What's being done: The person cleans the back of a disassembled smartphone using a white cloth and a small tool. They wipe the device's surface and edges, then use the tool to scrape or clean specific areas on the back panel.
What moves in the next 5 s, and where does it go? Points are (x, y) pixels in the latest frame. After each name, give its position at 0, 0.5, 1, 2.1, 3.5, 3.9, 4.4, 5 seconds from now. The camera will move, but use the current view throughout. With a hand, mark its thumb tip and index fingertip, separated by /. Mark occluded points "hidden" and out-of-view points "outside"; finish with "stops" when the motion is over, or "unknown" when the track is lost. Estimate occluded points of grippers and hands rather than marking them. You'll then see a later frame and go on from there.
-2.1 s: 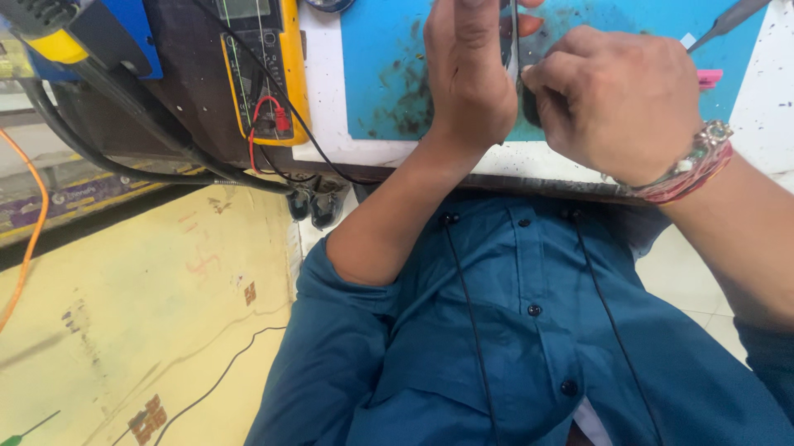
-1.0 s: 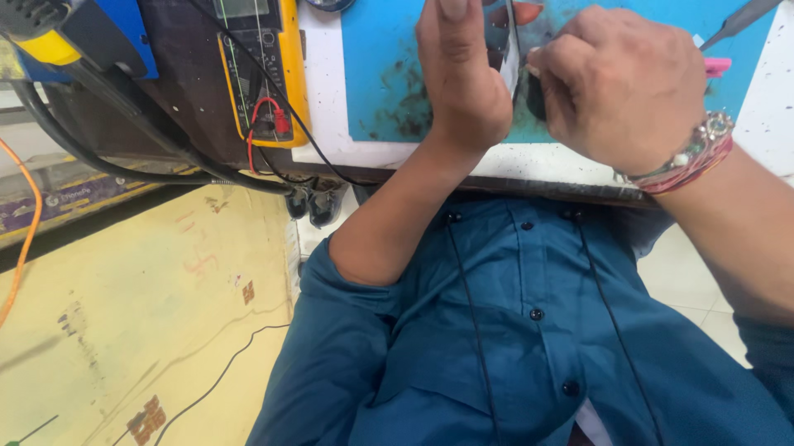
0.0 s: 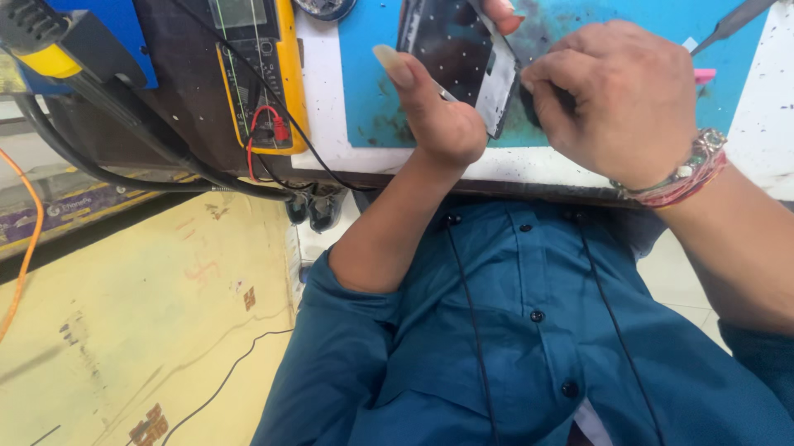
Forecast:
disassembled smartphone: (459, 56) (473, 51) (493, 47) (500, 51) (461, 44) (472, 31) (474, 34) (491, 46)
left hand: (383, 66)/(486, 27) (419, 55)/(484, 20) (452, 62)/(511, 14) outside (368, 76)/outside (363, 54)/outside (372, 60)/outside (403, 92)/outside
right hand: (543, 85)/(541, 86) (555, 72)/(540, 68) (552, 94)/(539, 85) (562, 76)/(543, 69) outside (578, 57)/(577, 59) (560, 67)/(558, 71) (542, 92)/(544, 94)

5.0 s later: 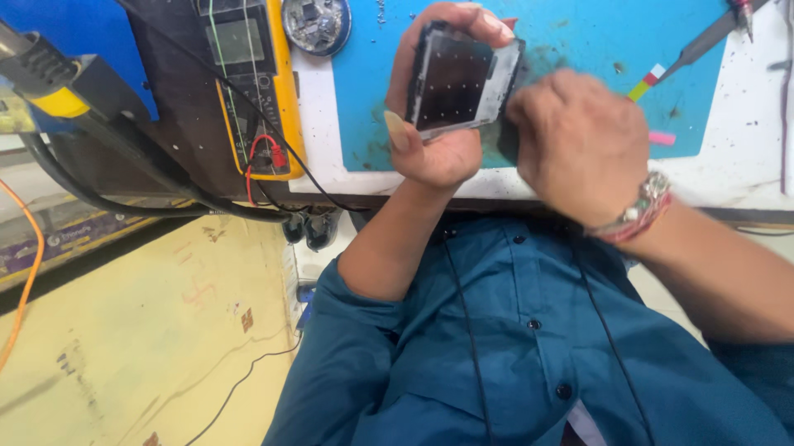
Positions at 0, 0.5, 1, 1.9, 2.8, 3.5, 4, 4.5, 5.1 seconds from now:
disassembled smartphone: (465, 81) (472, 107) (475, 67) (501, 60) (510, 57) (519, 67) stops
small dark red scraping tool: hidden (594, 98) (611, 98) hidden hidden (602, 61) hidden hidden (560, 65)
left hand: (386, 124)/(461, 21) (421, 159)/(455, 57) (438, 104)/(425, 75) (469, 93)/(461, 63) (478, 93)/(468, 65) (485, 110)/(478, 85) (496, 106)/(488, 72) (494, 102)/(488, 70) (491, 107)/(485, 80)
right hand: (519, 116)/(521, 118) (558, 90)/(562, 87) (594, 92)/(588, 86) (596, 76)/(584, 71) (569, 71)/(562, 66) (590, 55)/(582, 47) (591, 68)/(577, 50) (576, 65)/(568, 56) (570, 72)/(564, 66)

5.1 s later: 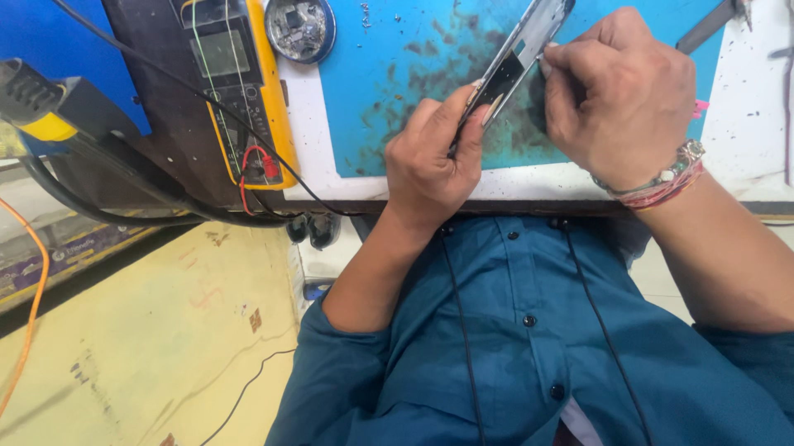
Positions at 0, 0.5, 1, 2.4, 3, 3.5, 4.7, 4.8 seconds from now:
disassembled smartphone: (511, 64) (510, 61) (509, 65) (514, 60) (523, 56) (524, 45) (509, 54) (511, 53)
small dark red scraping tool: (552, 62) (583, 65) hidden hidden hidden hidden (598, 74) (624, 41)
left hand: (482, 108)/(474, 81) (481, 106)/(473, 78) (484, 109)/(474, 79) (488, 111)/(481, 81) (491, 108)/(486, 79) (493, 99)/(489, 69) (485, 99)/(475, 67) (486, 100)/(475, 68)
right hand: (563, 69)/(557, 63) (571, 68)/(565, 59) (606, 53)/(603, 49) (584, 55)/(569, 46) (591, 49)/(583, 42) (590, 47)/(579, 42) (567, 76)/(566, 78) (594, 51)/(589, 50)

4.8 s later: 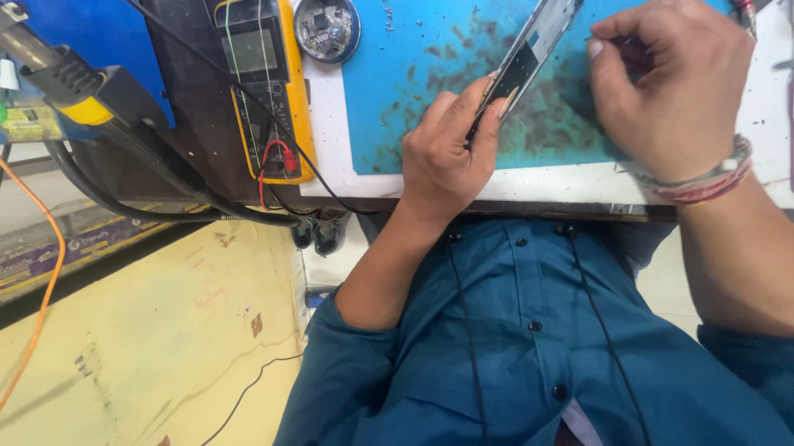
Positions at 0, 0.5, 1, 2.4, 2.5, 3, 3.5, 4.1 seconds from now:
small dark red scraping tool: (630, 52) (626, 42) (622, 33) (625, 30) (626, 30) (627, 30) (620, 29) (618, 35)
right hand: (603, 61)/(598, 61) (613, 40)/(605, 35) (621, 44)/(608, 38) (610, 48)/(603, 46) (614, 47)/(607, 45) stops

